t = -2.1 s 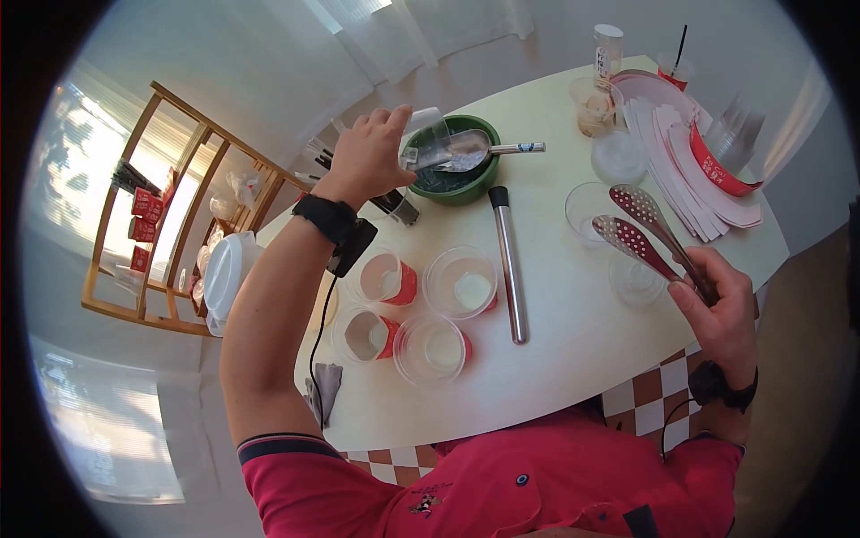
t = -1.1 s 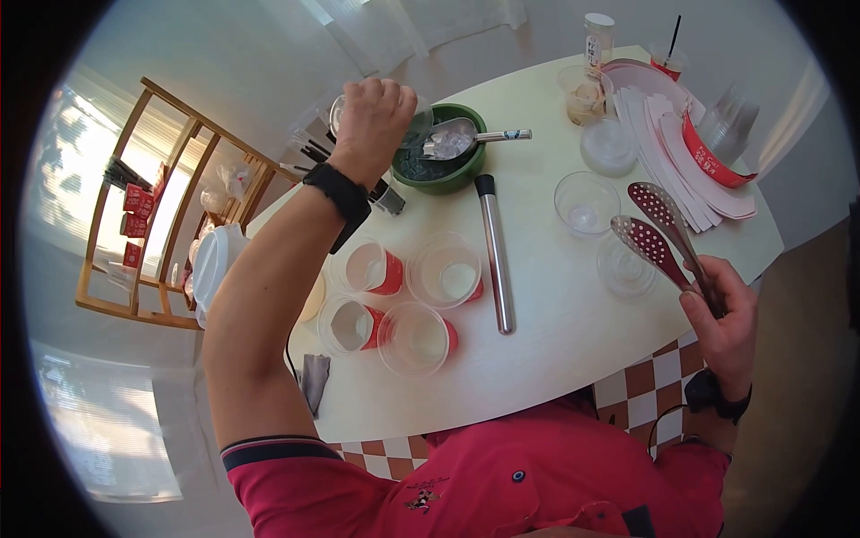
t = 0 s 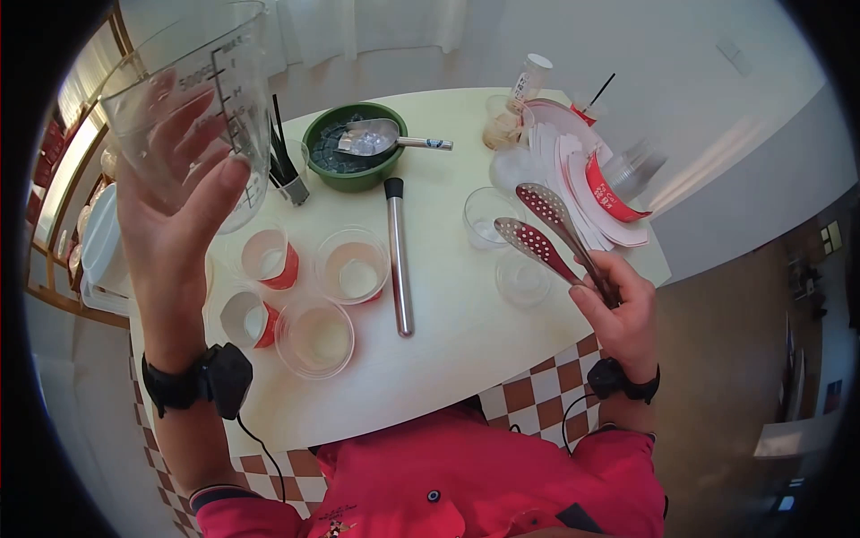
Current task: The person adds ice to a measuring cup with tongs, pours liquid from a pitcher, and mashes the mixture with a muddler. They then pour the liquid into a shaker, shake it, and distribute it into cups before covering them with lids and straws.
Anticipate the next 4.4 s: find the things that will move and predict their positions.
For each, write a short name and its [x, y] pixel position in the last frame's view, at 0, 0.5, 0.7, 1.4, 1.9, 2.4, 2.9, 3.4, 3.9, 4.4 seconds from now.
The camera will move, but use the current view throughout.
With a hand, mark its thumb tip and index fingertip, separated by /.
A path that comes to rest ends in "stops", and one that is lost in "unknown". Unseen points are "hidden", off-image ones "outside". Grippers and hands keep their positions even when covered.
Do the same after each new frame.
clear measuring shaker cup: [199, 128] [156, 413] [178, 425] [200, 430] [228, 435] [243, 444] [251, 442] [254, 429] [278, 409] [239, 376]
perforated metal tongs: [562, 242] [478, 144] [402, 122] [385, 130] stops
clear domed shaker strainer lid: [490, 217] [490, 217] [490, 217] [490, 217] [490, 217] [490, 217] [490, 217] [505, 205] [399, 282] [190, 362]
left hand: [241, 160]/[175, 86] [190, 440]/[120, 360] [222, 456]/[142, 387] [237, 457]/[165, 393] [263, 443]/[206, 379] [275, 445]/[211, 384] [298, 465]/[214, 388] [299, 458]/[220, 387] [314, 446]/[226, 382] [284, 416]/[199, 344]
right hand: [572, 292]/[581, 261] [475, 176]/[495, 155] [403, 137]/[433, 122] [382, 147]/[400, 129] [438, 162]/[445, 111] [499, 256]/[520, 176] [471, 250]/[510, 175] [483, 231]/[517, 171] [403, 364]/[388, 179] [220, 353]/[112, 359]

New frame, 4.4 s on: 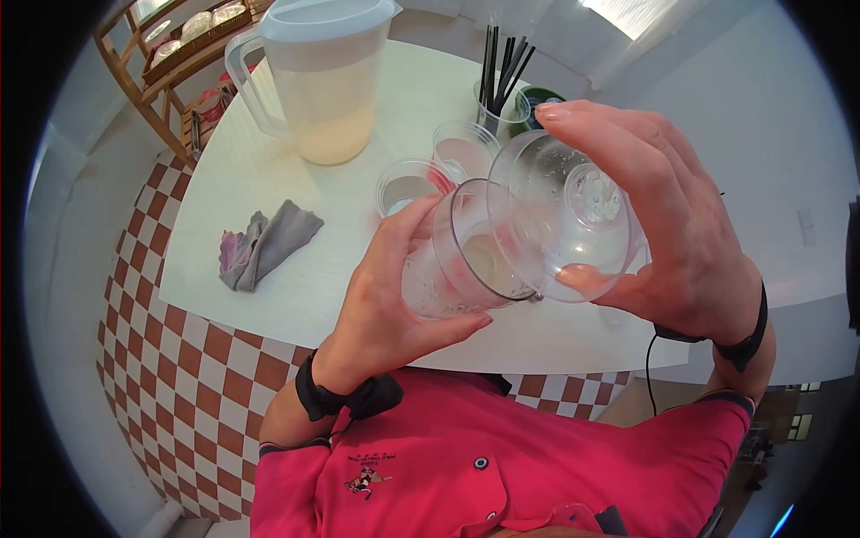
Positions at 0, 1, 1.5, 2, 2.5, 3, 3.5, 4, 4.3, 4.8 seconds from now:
clear measuring shaker cup: [464, 256] [452, 237] [436, 244] [421, 270] [428, 278] [416, 284] [488, 284] [459, 291] [465, 296] [468, 286]
clear domed shaker strainer lid: [564, 213] [494, 182] [477, 195] [470, 232] [453, 271] [436, 264] [536, 259] [517, 266] [528, 281] [534, 272]
small clear shaker cap: [608, 254] [608, 254] [608, 254] [608, 254] [608, 254] [605, 254] [701, 225] [637, 213] [637, 259] [650, 259]
left hand: [478, 319]/[437, 197] [478, 301]/[438, 159] [472, 307]/[434, 162] [471, 330]/[433, 173] [454, 338]/[408, 201] [458, 357]/[415, 241] [509, 347]/[488, 209] [494, 359]/[467, 215] [497, 361]/[479, 225] [508, 338]/[482, 217]
right hand: [568, 224]/[578, 137] [561, 215]/[449, 128] [555, 238]/[425, 162] [502, 323]/[404, 182] [672, 178]/[657, 94] [601, 274]/[603, 243] [673, 249]/[690, 188] [597, 309]/[666, 185] [581, 304]/[602, 198] [571, 344]/[624, 179]

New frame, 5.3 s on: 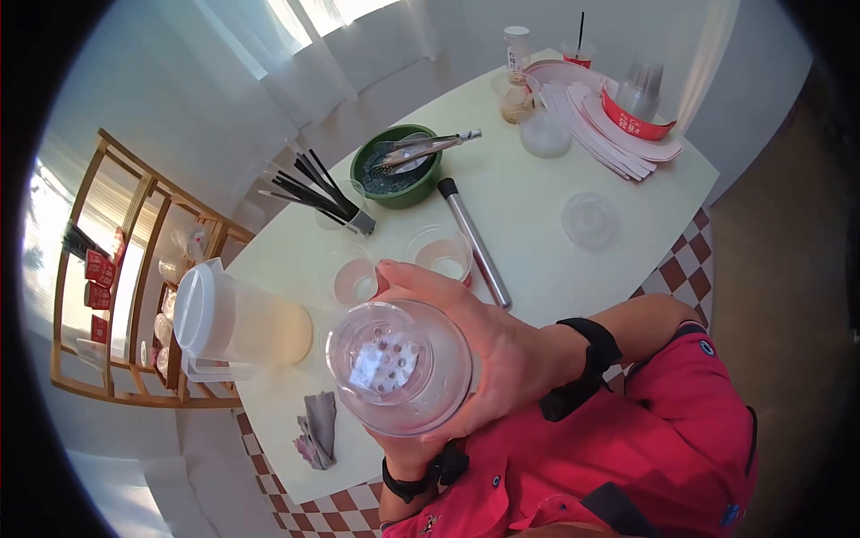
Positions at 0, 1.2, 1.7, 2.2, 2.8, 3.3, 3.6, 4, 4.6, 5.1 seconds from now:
clear measuring shaker cup: [410, 377] [532, 173] stops
clear domed shaker strainer lid: [398, 367] [535, 141] stops
small clear shaker cap: [379, 356] [538, 119] stops
left hand: [465, 387]/[348, 345] [394, 413]/[389, 407] [398, 411]/[395, 406] [401, 407]/[398, 405] [407, 410]/[402, 407] [407, 405]/[402, 403] [398, 409]/[395, 407] [394, 411]/[392, 409] [398, 411]/[396, 409] [402, 408]/[397, 406]
right hand: [433, 438]/[387, 256] [516, 185]/[557, 123] [536, 280]/[533, 273] [520, 301]/[518, 299] [517, 301]/[515, 302] [481, 234]/[476, 237] [475, 258]/[473, 260] [512, 234]/[513, 229] [575, 242]/[585, 187] [573, 265]/[589, 188]

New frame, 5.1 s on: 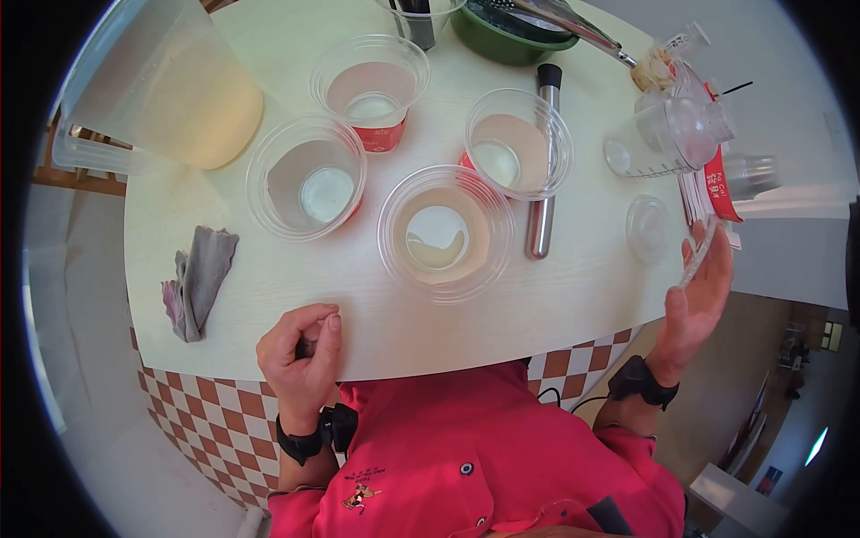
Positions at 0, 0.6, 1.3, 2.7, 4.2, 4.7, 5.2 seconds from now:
clear flat cup lid: [699, 252] [445, 229] [436, 236] stops
clear flat cup lid: [649, 229] [649, 229] [649, 229] [592, 177] [516, 148] stops
clear flat cup lid: hidden hidden hidden hidden [646, 225] [673, 249] [376, 70]
left hand: [331, 314]/[326, 309] [335, 319]/[329, 313] [330, 322]/[325, 315] [327, 324]/[325, 321] [319, 327]/[317, 318] [321, 330]/[320, 323] [329, 333]/[323, 328]
right hand: [664, 283]/[715, 225] [434, 303]/[398, 196] [412, 321]/[386, 216] [560, 233]/[612, 128] [625, 238]/[680, 208] [640, 257]/[704, 225] [391, 144]/[355, 5]

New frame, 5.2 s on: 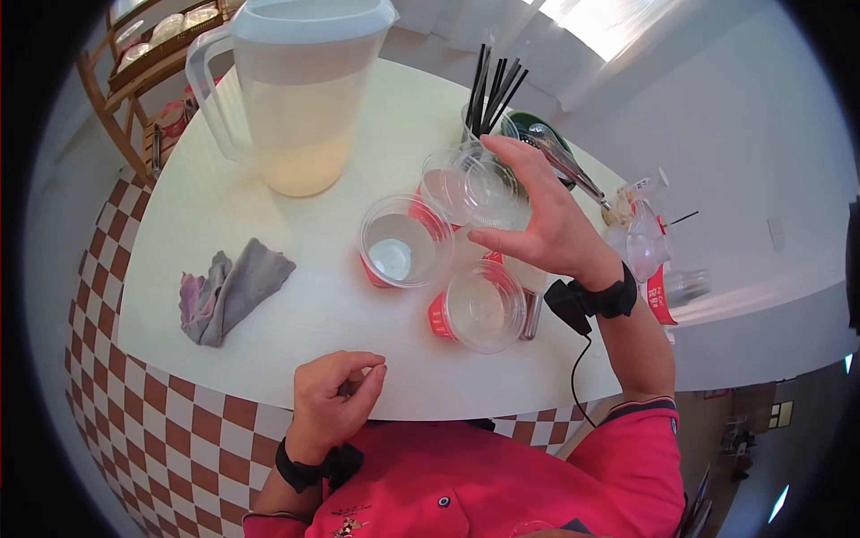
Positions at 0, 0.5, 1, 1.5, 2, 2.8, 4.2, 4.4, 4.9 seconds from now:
clear flat cup lid: [484, 188] [459, 181] stops
clear flat cup lid: [600, 327] [600, 327] [600, 327] [600, 327] [600, 327] [614, 342] [398, 255] stops
left hand: [379, 368]/[377, 361] [379, 371]/[378, 365] [380, 371]/[377, 365] [378, 370]/[377, 364] [364, 370]/[366, 363] [378, 362]/[378, 355] [379, 259]/[375, 199] [386, 264]/[380, 203] [397, 273]/[382, 201]
right hand: [484, 239]/[493, 143] [459, 231]/[452, 146] [460, 228]/[436, 153] [472, 225]/[456, 144] [599, 356]/[628, 315] [587, 375]/[633, 309] [415, 305]/[394, 211] [410, 305]/[397, 217] [435, 290]/[424, 208]

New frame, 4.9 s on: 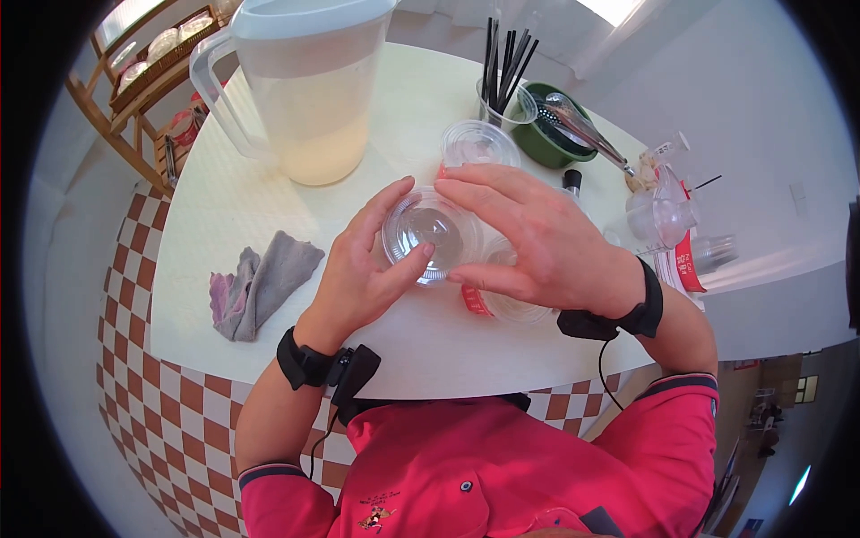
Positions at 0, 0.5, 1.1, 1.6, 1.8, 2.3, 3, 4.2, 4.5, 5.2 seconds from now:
bunch of black straws: [509, 70] [509, 70] [515, 68] [508, 68] [513, 70] [544, 58] [582, 40] [725, 176] [764, 298] [747, 234]
single black straw: hidden hidden hidden hidden hidden [527, 64] hidden [653, 158] [715, 322] [509, 72]
left hand: [426, 251]/[405, 182] [410, 232]/[388, 170] [404, 231]/[390, 176] [405, 230]/[394, 179] [407, 231]/[397, 182] [407, 232]/[399, 186] [409, 230]/[400, 185] [390, 224]/[388, 183] [592, 340]/[612, 296] [526, 80]/[511, 91]
right hand: [466, 266]/[449, 184] [557, 69]/[555, 70] [520, 45]/[519, 52] [500, 49]/[500, 55] [505, 50]/[506, 58] [542, 27]/[537, 37] [542, 1]/[548, 16] [723, 111]/[691, 99] [757, 267]/[719, 265] [761, 216]/[740, 197]

